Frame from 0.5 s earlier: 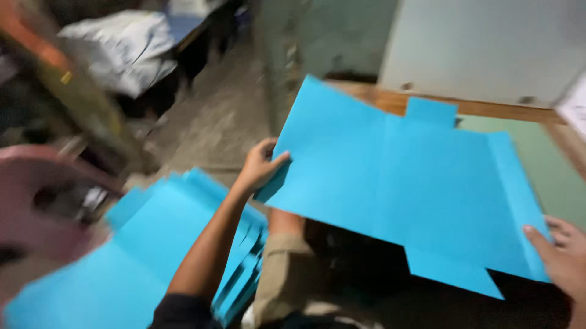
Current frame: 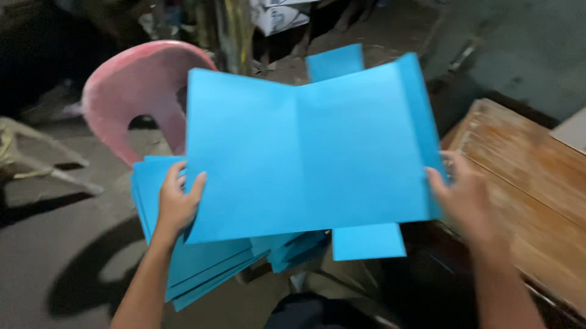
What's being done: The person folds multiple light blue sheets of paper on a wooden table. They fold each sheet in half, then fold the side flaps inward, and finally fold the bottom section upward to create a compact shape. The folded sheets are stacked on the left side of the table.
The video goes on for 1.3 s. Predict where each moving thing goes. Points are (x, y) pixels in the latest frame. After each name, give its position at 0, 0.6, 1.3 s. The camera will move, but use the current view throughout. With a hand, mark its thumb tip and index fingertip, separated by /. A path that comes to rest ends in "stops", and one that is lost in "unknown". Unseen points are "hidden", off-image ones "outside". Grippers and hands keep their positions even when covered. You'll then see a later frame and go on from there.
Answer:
light blue paper sheet with flaps: (307, 160) (233, 201) (285, 175)
left hand: (203, 175)/(191, 163) (185, 242)/(158, 225) (446, 193)/(454, 175)
right hand: (428, 172)/(436, 157) (322, 189)/(330, 183) (491, 204)/(495, 187)

